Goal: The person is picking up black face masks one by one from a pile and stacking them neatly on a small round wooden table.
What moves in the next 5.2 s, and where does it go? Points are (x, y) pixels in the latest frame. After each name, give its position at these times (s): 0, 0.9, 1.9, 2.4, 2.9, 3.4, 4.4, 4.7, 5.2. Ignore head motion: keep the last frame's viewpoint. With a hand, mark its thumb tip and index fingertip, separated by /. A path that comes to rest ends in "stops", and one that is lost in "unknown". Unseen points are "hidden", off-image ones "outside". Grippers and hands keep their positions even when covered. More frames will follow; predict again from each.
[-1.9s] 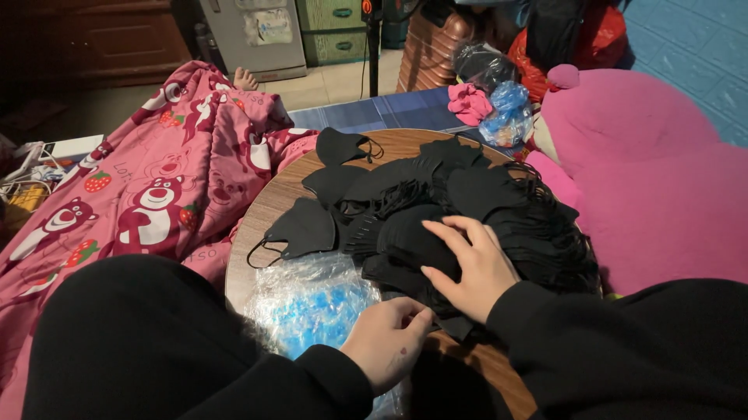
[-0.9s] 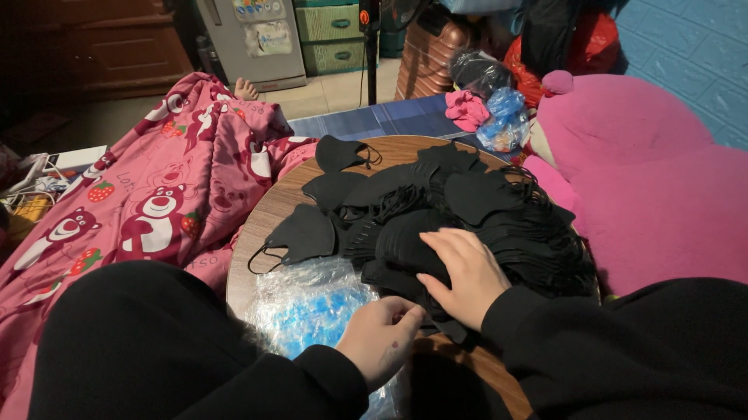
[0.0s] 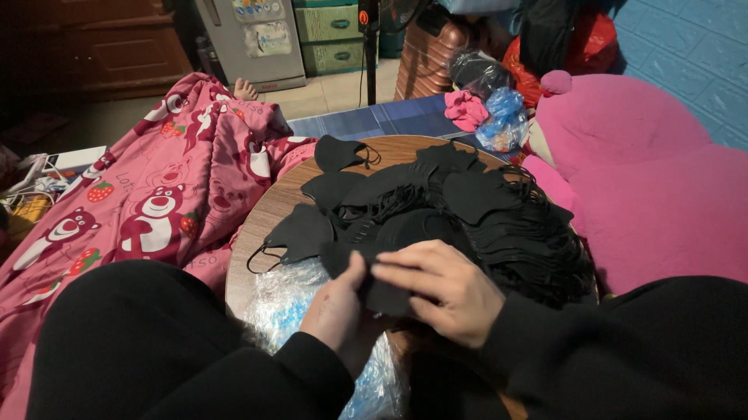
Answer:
small stack of black face masks: (368, 275) (343, 261) (361, 274) (364, 275) (368, 267) (400, 272) (407, 278) (403, 271) (419, 302)
black face mask: (416, 233) (416, 233) (415, 247) (411, 249) (388, 259) (409, 267) hidden hidden hidden
left hand: (350, 254)/(389, 267) (334, 254)/(361, 260) (353, 262)/(383, 272) (351, 252)/(385, 270) (373, 256)/(400, 261) (403, 270)/(424, 280) (408, 279)/(419, 300) (394, 277)/(403, 296) (412, 305)/(417, 334)
right hand: (409, 304)/(379, 273) (419, 289)/(427, 237) (418, 276)/(428, 243) (434, 240)/(428, 213) (419, 299)/(385, 272) (432, 250)/(423, 214) (419, 254)/(414, 237) (464, 277)/(422, 223) (404, 302)/(380, 266)

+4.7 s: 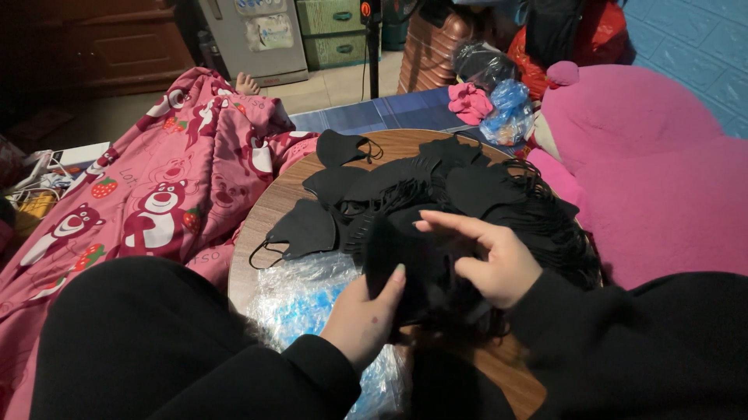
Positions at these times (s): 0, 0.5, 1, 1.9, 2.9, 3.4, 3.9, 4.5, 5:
small stack of black face masks: (407, 266) (422, 297) (349, 253) (335, 249) (376, 274) (387, 269) (406, 271) (413, 269) (415, 274)
black face mask: hidden (420, 235) (420, 235) (414, 235) (403, 252) (402, 257) (418, 263) hidden hidden
left hand: (397, 272)/(406, 291) (415, 300)/(420, 330) (331, 239)/(367, 269) (315, 236)/(351, 255) (347, 240)/(407, 269) (366, 255)/(399, 267) (385, 260)/(408, 279) (392, 265)/(410, 285) (398, 269)/(406, 290)
right hand: (468, 273)/(426, 217) (407, 297)/(383, 261) (424, 271)/(422, 234) (426, 260)/(432, 258) (400, 292)/(401, 284) (406, 286)/(406, 281) (437, 245)/(439, 219) (442, 241)/(438, 226) (435, 247)/(430, 233)

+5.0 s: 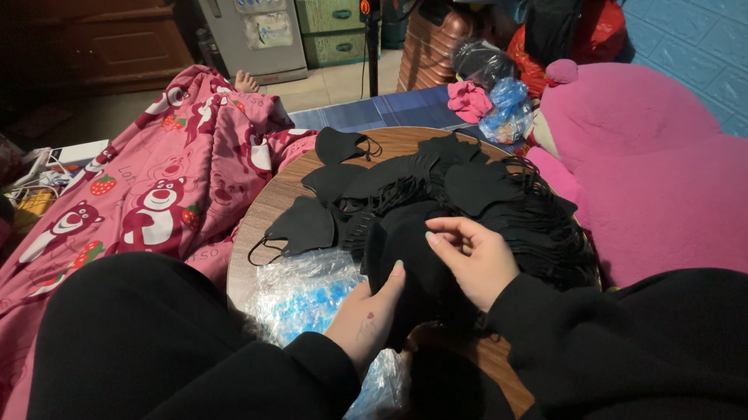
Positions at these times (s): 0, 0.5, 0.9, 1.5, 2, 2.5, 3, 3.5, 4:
small stack of black face masks: (414, 271) (411, 275) (408, 281) (403, 287) stops
left hand: (397, 266)/(405, 287) (399, 269)/(414, 294) (403, 273)/(413, 295) (406, 278)/(420, 307) (408, 282)/(417, 307) (408, 282)/(418, 310) stops
right hand: (433, 244)/(428, 230) (428, 252)/(419, 241) (424, 261)/(413, 249) (422, 271)/(409, 259) stops

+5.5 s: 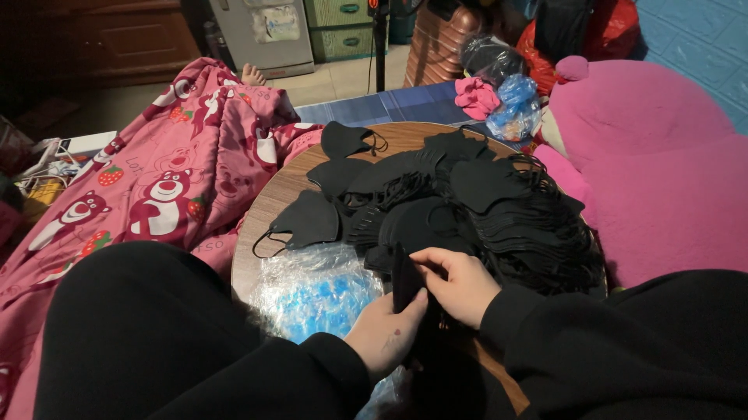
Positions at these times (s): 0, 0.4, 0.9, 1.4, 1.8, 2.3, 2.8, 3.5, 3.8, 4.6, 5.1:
left hand: (420, 294)/(428, 314) (420, 297)/(424, 320) (420, 299)/(426, 321) (421, 299)/(426, 319) (422, 300)/(426, 319) (421, 301)/(428, 319) (421, 305)/(428, 322) (422, 306)/(426, 326) (425, 306)/(429, 326) (427, 312)/(430, 331) (428, 318)/(428, 337)

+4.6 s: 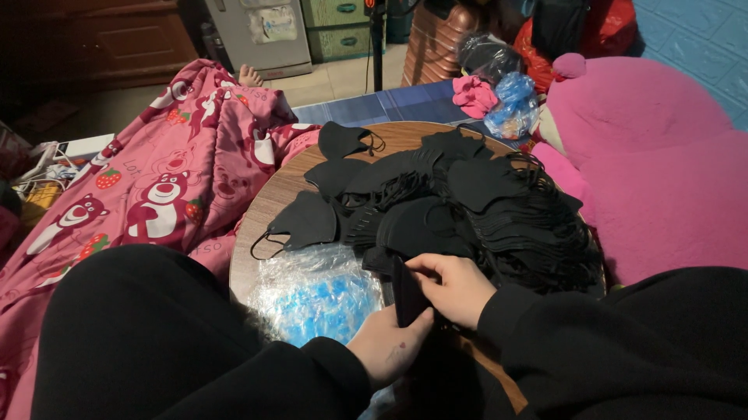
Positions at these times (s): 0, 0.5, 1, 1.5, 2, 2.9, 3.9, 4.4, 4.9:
left hand: (425, 313)/(428, 331) (426, 318)/(427, 337) (426, 319)/(428, 338) (424, 321)/(429, 338) (427, 322)/(428, 341) (427, 328)/(427, 345) stops

